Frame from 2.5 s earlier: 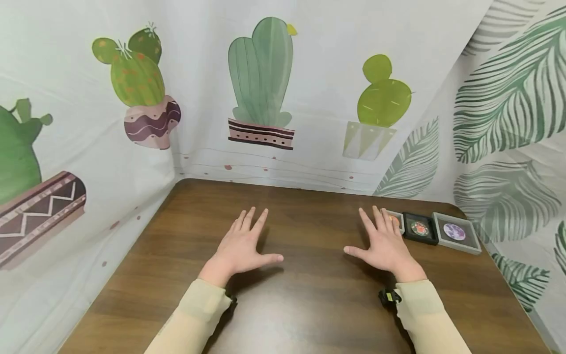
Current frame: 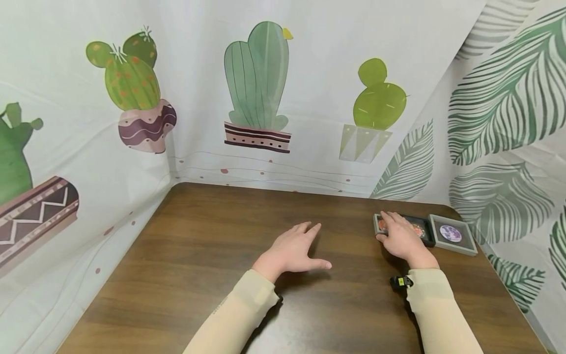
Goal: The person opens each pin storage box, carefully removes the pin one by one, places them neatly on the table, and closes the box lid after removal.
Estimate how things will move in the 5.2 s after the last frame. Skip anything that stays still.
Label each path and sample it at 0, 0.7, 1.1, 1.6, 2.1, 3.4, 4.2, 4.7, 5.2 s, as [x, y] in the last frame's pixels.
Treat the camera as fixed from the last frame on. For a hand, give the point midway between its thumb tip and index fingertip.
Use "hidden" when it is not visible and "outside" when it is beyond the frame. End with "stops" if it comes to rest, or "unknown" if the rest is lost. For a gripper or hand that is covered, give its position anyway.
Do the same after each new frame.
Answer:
small gray hinged pin box: [385, 225] [371, 229] [355, 232] [338, 240] [325, 248] [305, 259] [304, 263] stops
round orange pin: [383, 225] [370, 229] [355, 232] [337, 240] [325, 248] [305, 260] stops
left hand: [318, 242] [319, 236] [317, 234] [309, 233] [307, 244] [293, 257] [289, 266] stops
right hand: [372, 222] [361, 225] [345, 229] [327, 239] [315, 249] [302, 261] stops

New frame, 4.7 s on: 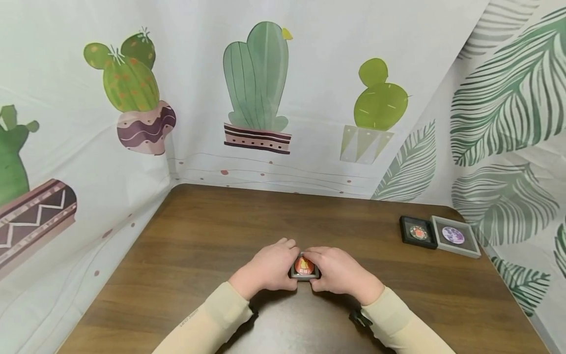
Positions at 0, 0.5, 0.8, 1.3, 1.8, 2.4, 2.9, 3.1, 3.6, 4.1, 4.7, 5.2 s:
left hand: [288, 270] [289, 270] [289, 270] [289, 270] [290, 268] [292, 267] [292, 266] [291, 266] [291, 265] [293, 260] stops
right hand: [303, 267] [302, 266] [302, 266] [302, 265] [301, 264] [301, 262] [304, 256] [303, 255] [303, 251] [304, 244] stops

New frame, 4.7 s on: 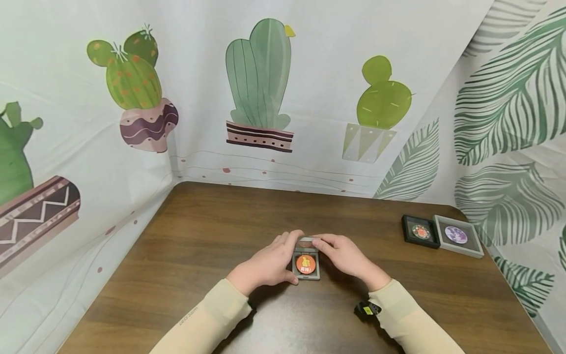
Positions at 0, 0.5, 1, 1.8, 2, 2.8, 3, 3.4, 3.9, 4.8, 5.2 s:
left hand: [296, 256] [296, 256] [295, 255] [295, 255] [295, 255] [295, 254] [294, 253] [296, 243] [299, 240] [300, 258] [302, 261]

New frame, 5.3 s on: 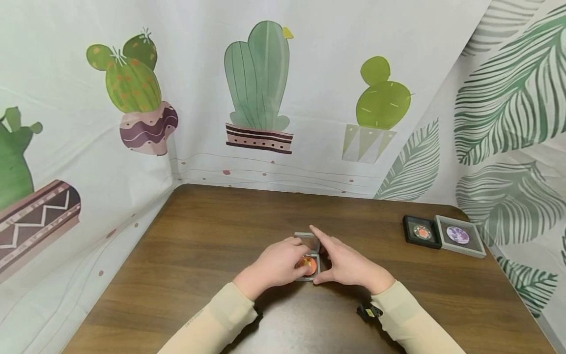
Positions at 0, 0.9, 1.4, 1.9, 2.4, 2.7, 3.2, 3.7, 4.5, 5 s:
round orange pin: [310, 265] [310, 265] [311, 265] [311, 265] [308, 264] [305, 262] [293, 255] [279, 245] [248, 224] [224, 215]
left hand: [302, 263] [303, 267] [302, 268] [302, 268] [300, 267] [297, 266] [288, 258] [273, 249] [245, 228] [221, 217]

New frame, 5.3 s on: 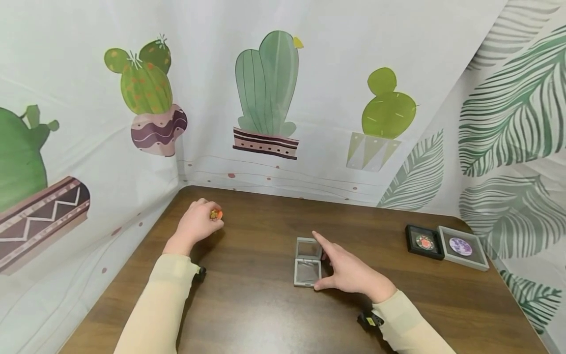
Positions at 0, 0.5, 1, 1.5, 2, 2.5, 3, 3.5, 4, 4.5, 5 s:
round orange pin: [217, 214] [204, 211] [197, 209] stops
left hand: [215, 216] [203, 212] [195, 211] [194, 209] [194, 209] [193, 208] [195, 209] [201, 201] [229, 198] [260, 211] [279, 226]

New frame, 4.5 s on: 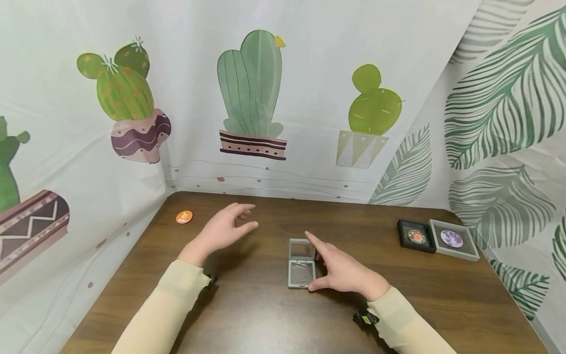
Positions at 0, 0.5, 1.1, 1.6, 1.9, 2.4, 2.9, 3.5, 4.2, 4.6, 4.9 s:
left hand: [250, 214] [270, 229] [281, 238] [284, 244] [285, 248] [285, 240] [286, 242] [288, 250] [289, 259] [289, 263] [289, 265]

